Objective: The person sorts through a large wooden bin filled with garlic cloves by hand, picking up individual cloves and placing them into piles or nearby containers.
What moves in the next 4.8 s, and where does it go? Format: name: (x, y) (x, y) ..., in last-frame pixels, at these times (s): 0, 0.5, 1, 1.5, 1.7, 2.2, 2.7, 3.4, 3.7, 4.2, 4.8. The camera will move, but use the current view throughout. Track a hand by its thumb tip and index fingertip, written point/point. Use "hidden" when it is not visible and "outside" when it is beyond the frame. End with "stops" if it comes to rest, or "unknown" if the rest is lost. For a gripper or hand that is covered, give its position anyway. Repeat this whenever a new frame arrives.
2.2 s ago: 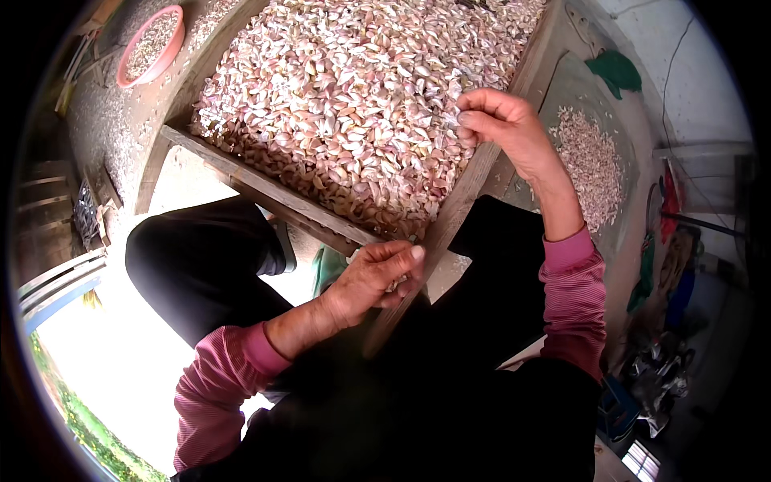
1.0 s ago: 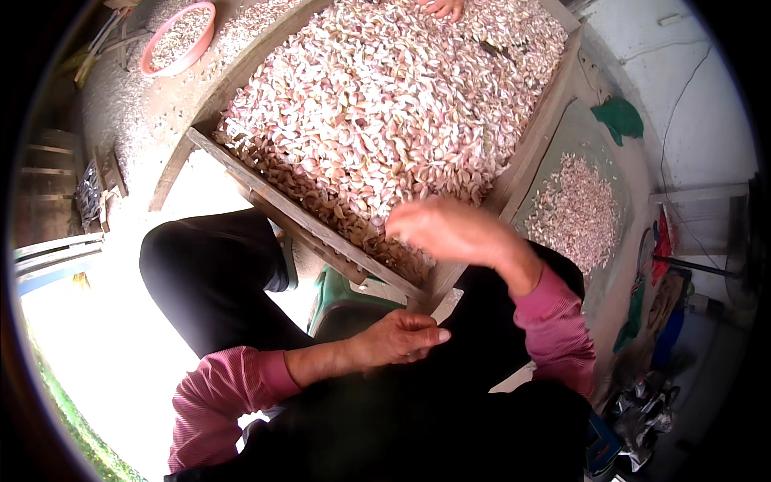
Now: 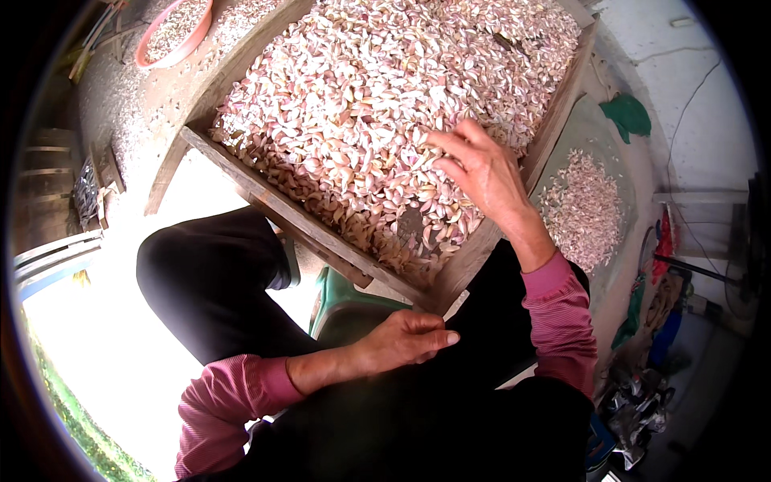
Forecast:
handful of garlic cloves and skins: hidden hidden hidden (404, 267) (412, 282) hidden hidden hidden hidden hidden hidden
left hand: (457, 336)/(437, 351) (454, 319)/(440, 333) (451, 308)/(439, 326) (401, 212)/(435, 241) (430, 237)/(431, 270) (457, 306)/(433, 328) (456, 313)/(424, 336) (450, 314)/(434, 332) (454, 315)/(430, 331) stops
right hand: (446, 162)/(443, 150) (467, 140)/(464, 130) (444, 147)/(439, 138) (433, 214)/(427, 207) (460, 185)/(453, 150) (362, 189)/(346, 175) (387, 144)/(388, 141) (360, 225)/(333, 214) (411, 143)/(383, 123) (453, 214)/(453, 201) (385, 192)/(376, 179)

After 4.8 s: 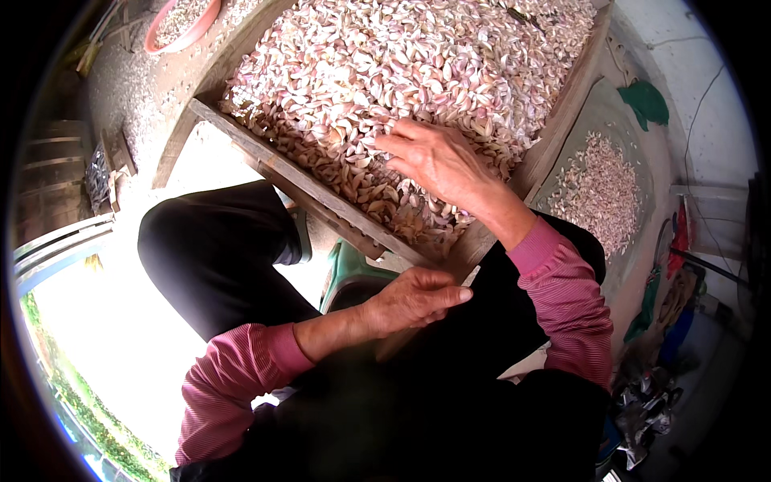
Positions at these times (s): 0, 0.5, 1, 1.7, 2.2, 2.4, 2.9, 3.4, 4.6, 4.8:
handful of garlic cloves and skins: hidden hidden hidden hidden hidden hidden hidden hidden (419, 207) (424, 222)
left hand: (470, 292)/(446, 311) (468, 293)/(440, 313) (469, 298)/(451, 313) (459, 303)/(427, 325) (455, 279)/(432, 300) (458, 277)/(432, 300) (459, 269)/(431, 286) (463, 253)/(449, 268) (435, 162)/(445, 193) (442, 173)/(446, 206)
right hand: (398, 160)/(389, 147) (416, 155)/(419, 152) (353, 159)/(347, 153) (422, 172)/(417, 134) (547, 73)/(545, 71) (545, 91)/(544, 88) (447, 104)/(445, 100) (482, 99)/(471, 82) (462, 143)/(470, 137) (465, 77)/(463, 70)

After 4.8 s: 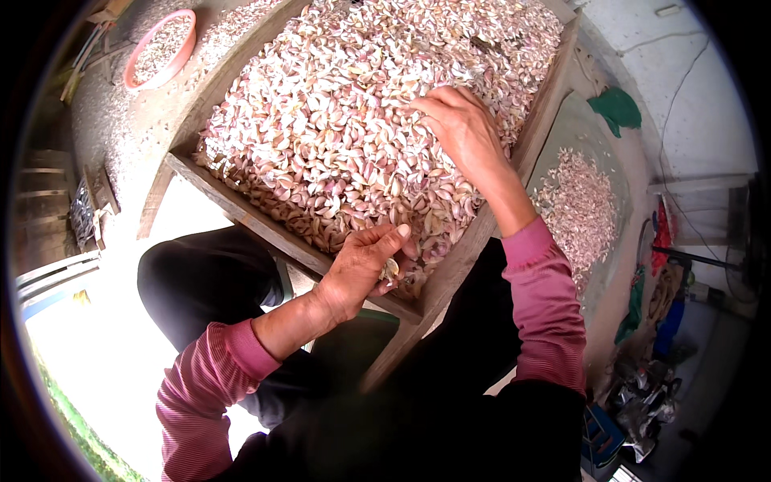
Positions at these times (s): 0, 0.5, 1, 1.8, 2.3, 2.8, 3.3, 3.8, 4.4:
handful of garlic cloves and skins: (389, 271) (389, 253) (389, 254) (404, 320) (405, 326) (407, 334) stops
left hand: (403, 223)/(410, 253) (405, 207)/(413, 230) (412, 223)/(421, 229) (444, 297)/(436, 313) (443, 307)/(437, 312) (447, 320)/(440, 327) stops
right hand: (423, 120)/(421, 112) (428, 121)/(420, 114) (506, 138)/(503, 129) (443, 137)/(441, 131) (475, 141)/(483, 129) (456, 111)/(448, 93) (436, 176)/(434, 165) (442, 158)/(445, 159) (424, 187)/(430, 186)

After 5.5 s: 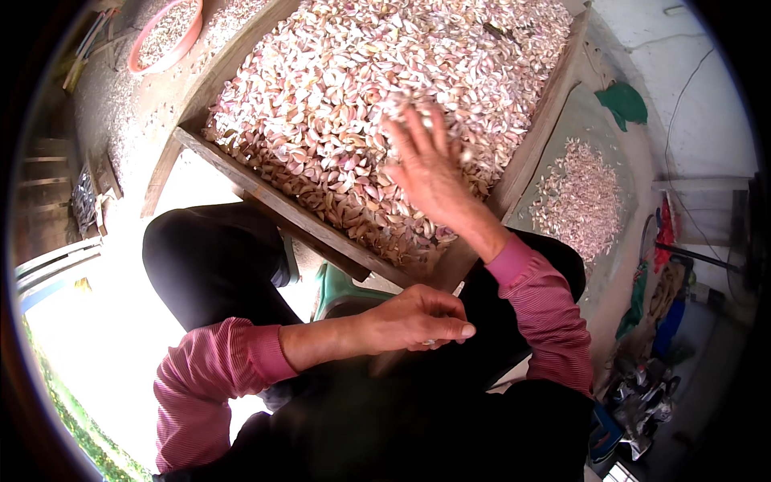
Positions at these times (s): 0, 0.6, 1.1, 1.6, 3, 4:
handful of garlic cloves and skins: (429, 343) (414, 340) (410, 333) (406, 325) hidden hidden
left hand: (473, 330)/(455, 342) (457, 327)/(444, 339) (457, 318)/(442, 328) (450, 309)/(435, 320) (149, 443)/(153, 449) (453, 294)/(441, 293)
right hand: (391, 171)/(391, 124) (475, 146)/(469, 126) (411, 156)/(411, 154) (390, 182)/(395, 181) (440, 151)/(440, 142) (427, 193)/(427, 187)

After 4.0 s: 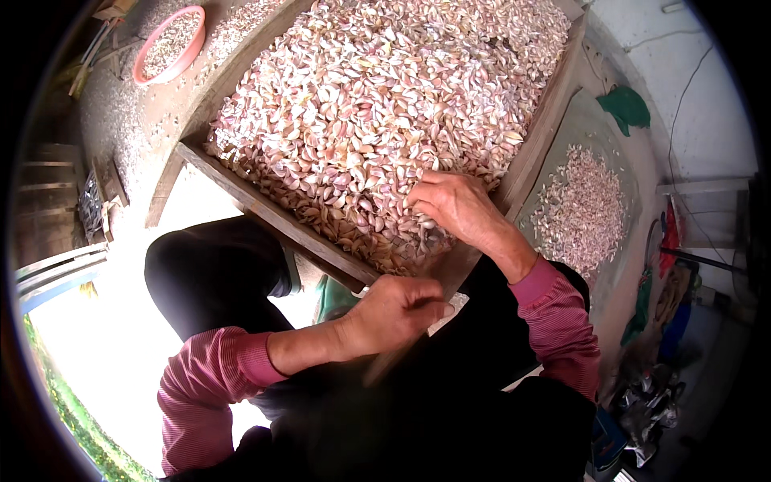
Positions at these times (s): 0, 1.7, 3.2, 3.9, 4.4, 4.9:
left hand: (443, 306)/(433, 305) (408, 242)/(411, 242) (415, 283)/(416, 282) (430, 330)/(429, 327) (434, 343)/(433, 339) (424, 305)/(423, 301)
right hand: (421, 205)/(420, 200) (365, 130)/(361, 119) (230, 149)/(216, 132) (389, 138)/(381, 113) (382, 218)/(358, 183) (418, 115)/(416, 104)

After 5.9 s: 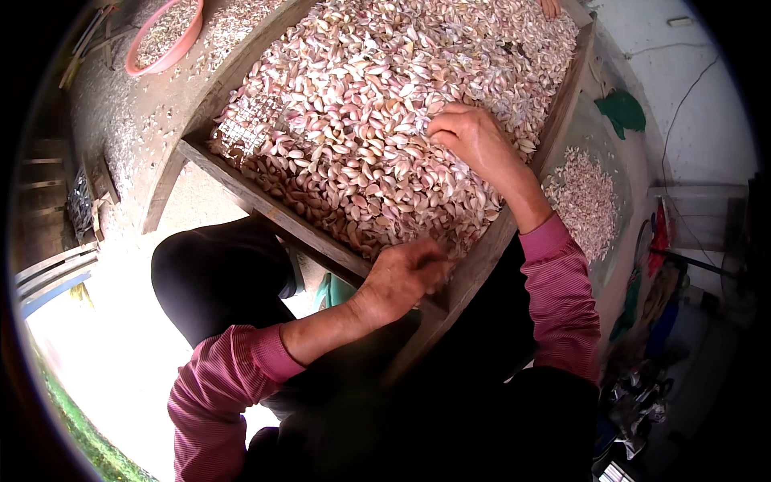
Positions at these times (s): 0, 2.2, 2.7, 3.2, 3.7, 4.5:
left hand: (441, 269)/(446, 267) (420, 198)/(444, 218) (442, 249)/(445, 279) (452, 276)/(445, 314) (446, 246)/(437, 284) (447, 246)/(441, 284)
right hand: (438, 137)/(435, 131) (468, 181)/(465, 173) (426, 168)/(419, 154) (382, 122)/(383, 87) (304, 95)/(297, 65) (374, 23)/(371, 13)

